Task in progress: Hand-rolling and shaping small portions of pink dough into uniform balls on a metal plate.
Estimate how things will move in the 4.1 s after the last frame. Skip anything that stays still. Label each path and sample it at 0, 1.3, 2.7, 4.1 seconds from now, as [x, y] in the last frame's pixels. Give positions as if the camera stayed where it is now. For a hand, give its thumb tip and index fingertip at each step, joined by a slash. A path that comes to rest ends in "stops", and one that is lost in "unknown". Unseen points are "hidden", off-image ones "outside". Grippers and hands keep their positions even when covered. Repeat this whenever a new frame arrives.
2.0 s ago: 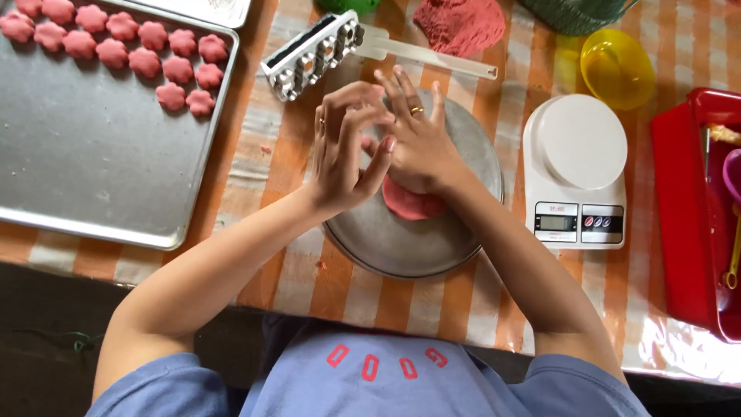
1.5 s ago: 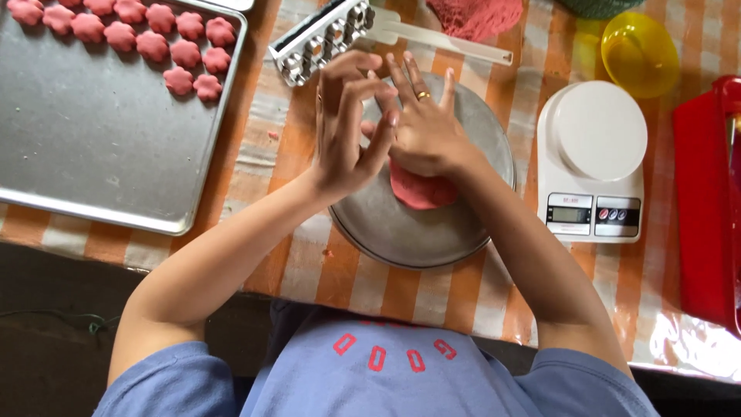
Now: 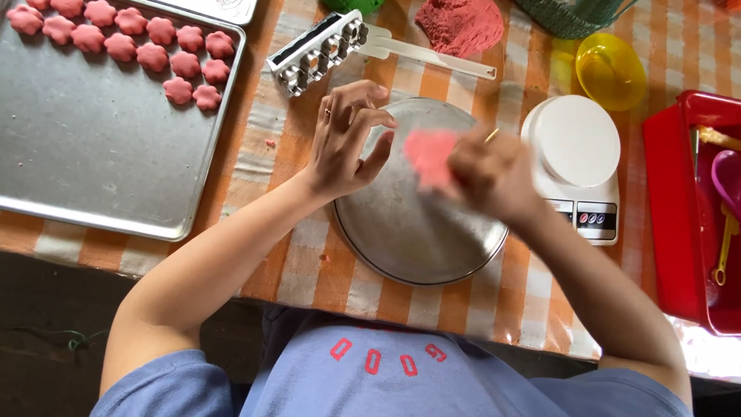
pink dough portion: [438, 160] [434, 197] [411, 190] [426, 194]
left hand: [389, 131]/[390, 127] [375, 105]/[373, 95] [377, 108]/[378, 100] [415, 253]/[420, 204]
right hand: [436, 178]/[466, 173] [353, 181]/[361, 116] [371, 216]/[361, 186] [441, 242]/[439, 199]

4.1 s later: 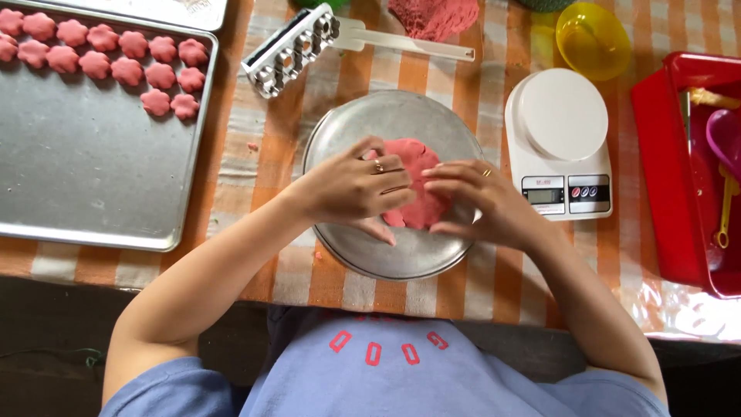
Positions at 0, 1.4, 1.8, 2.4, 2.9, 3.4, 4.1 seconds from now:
left hand: [403, 244]/[404, 195] [392, 218]/[388, 188] [392, 217]/[389, 188] [392, 217]/[387, 188] [394, 216]/[387, 189] [392, 217]/[388, 189] [394, 215]/[394, 187]
right hand: [429, 231]/[423, 188] [426, 210]/[432, 198] [426, 210]/[432, 202] [427, 211]/[431, 203] [426, 211]/[431, 203] [429, 208]/[431, 201] [434, 199]/[442, 202]

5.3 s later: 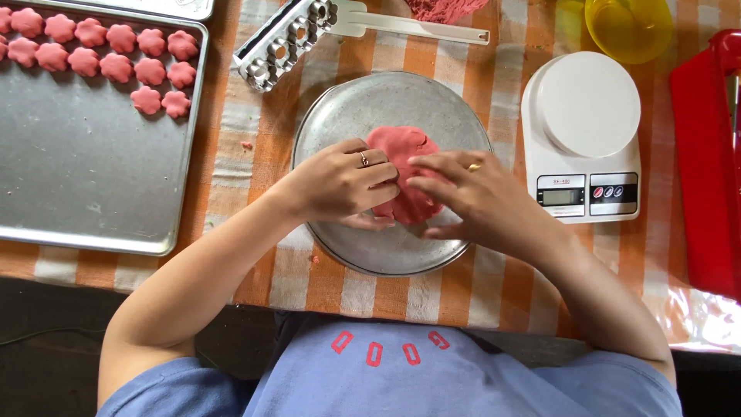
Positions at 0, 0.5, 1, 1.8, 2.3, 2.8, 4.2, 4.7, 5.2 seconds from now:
pink dough portion: [403, 175] [398, 167] [397, 159] [397, 156] [396, 157] [399, 154] stops
left hand: [400, 221]/[386, 190] [397, 210]/[378, 190] [399, 199]/[392, 193] [400, 178]/[367, 179] [396, 196]/[376, 186] [389, 193]/[374, 171] [400, 193]/[393, 173] [397, 187]/[382, 176] [395, 173]/[383, 162]
right hand: [427, 233]/[414, 183] [412, 208]/[414, 193] [415, 190]/[414, 170] [402, 189]/[407, 181] [402, 191]/[406, 187] [402, 189]/[403, 180] [410, 182]/[414, 167] [408, 183]/[404, 178] [405, 191]/[404, 166]

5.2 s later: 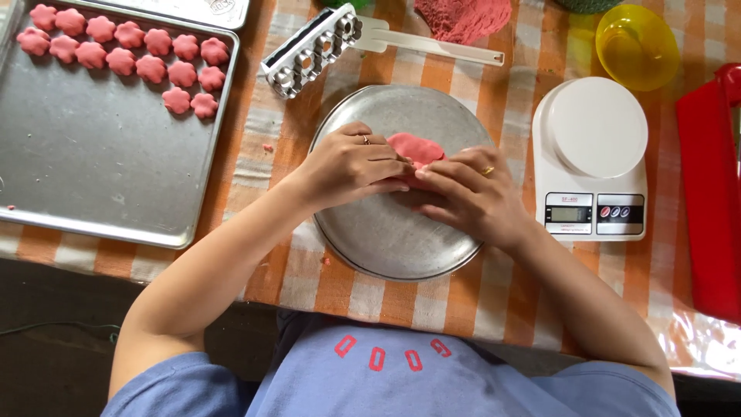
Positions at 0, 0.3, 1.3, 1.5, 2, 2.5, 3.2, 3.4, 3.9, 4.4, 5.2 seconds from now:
pink dough portion: [413, 161] [415, 162] [417, 187] [416, 183] [423, 173] [427, 172] [416, 180] [421, 176] [412, 177] [417, 174] [422, 191]
round metal plate: [403, 182] [403, 182] [403, 211] stops
left hand: [409, 182]/[399, 171] [409, 185]/[411, 172] [414, 199]/[400, 180] [415, 195]/[396, 178] [417, 178]/[412, 163] [414, 192]/[422, 149] [413, 194]/[410, 161] [415, 185]/[417, 159] [406, 189]/[405, 167] [401, 176]/[391, 173] [396, 203]/[417, 175]
right hand: [418, 200]/[419, 176] [424, 186]/[426, 167] [418, 213]/[431, 179] [415, 200]/[418, 185] [414, 204]/[426, 157] [427, 179]/[440, 138] [417, 194]/[424, 172] [416, 190]/[425, 163] [418, 189]/[416, 178] [424, 183]/[429, 175] [426, 202]/[430, 174]

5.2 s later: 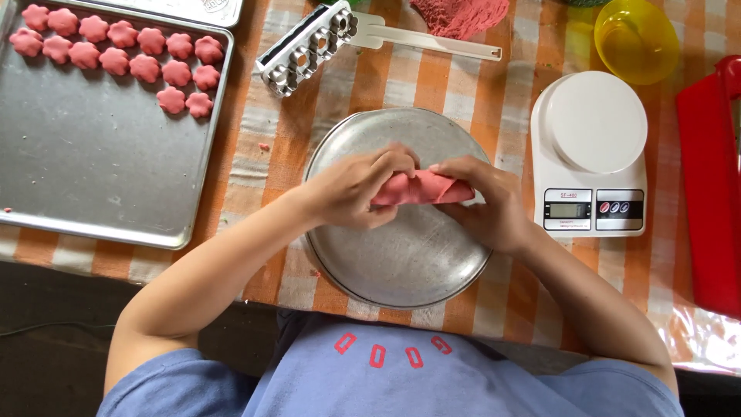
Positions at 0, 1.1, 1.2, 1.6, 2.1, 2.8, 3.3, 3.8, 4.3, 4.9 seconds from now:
pink dough portion: [421, 188] [412, 200] [412, 206] [413, 208] [407, 219] [406, 220] [402, 227] [403, 227] [400, 222] [403, 217]
left hand: [395, 201]/[416, 172] [429, 203]/[440, 189] [426, 200]/[449, 196] [425, 187]/[455, 204] [425, 197]/[436, 215] [423, 194]/[428, 217] [404, 211]/[424, 216] [426, 238]/[427, 223] [427, 221]/[427, 213] [425, 192]/[434, 202]
right hand: [426, 199]/[429, 171] [443, 180]/[429, 159] [439, 186]/[431, 164] [444, 185]/[427, 166] [430, 219]/[429, 191] [435, 210]/[418, 176] [423, 227]/[421, 203] [415, 212]/[420, 204] [418, 234]/[414, 199] [417, 223]/[420, 168]

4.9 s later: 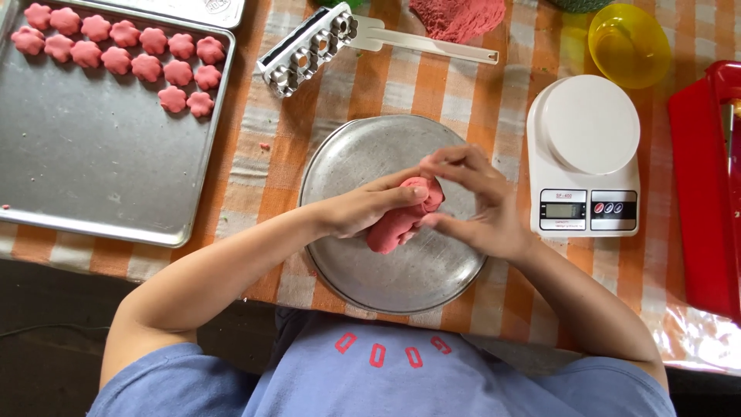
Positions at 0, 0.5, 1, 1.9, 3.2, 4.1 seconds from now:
pink dough portion: [404, 215] [397, 212] [392, 177] [419, 178] [422, 181] [416, 188]
left hand: [425, 191]/[435, 201] [416, 190]/[443, 187] [418, 171]/[418, 141] [406, 193]/[425, 170] [425, 212]/[425, 191] [406, 221]/[407, 206]
right hand: [418, 222]/[421, 168] [411, 226]/[412, 190] [390, 226]/[413, 160] [420, 210]/[431, 182] [434, 215]/[437, 187] [432, 215]/[428, 189]

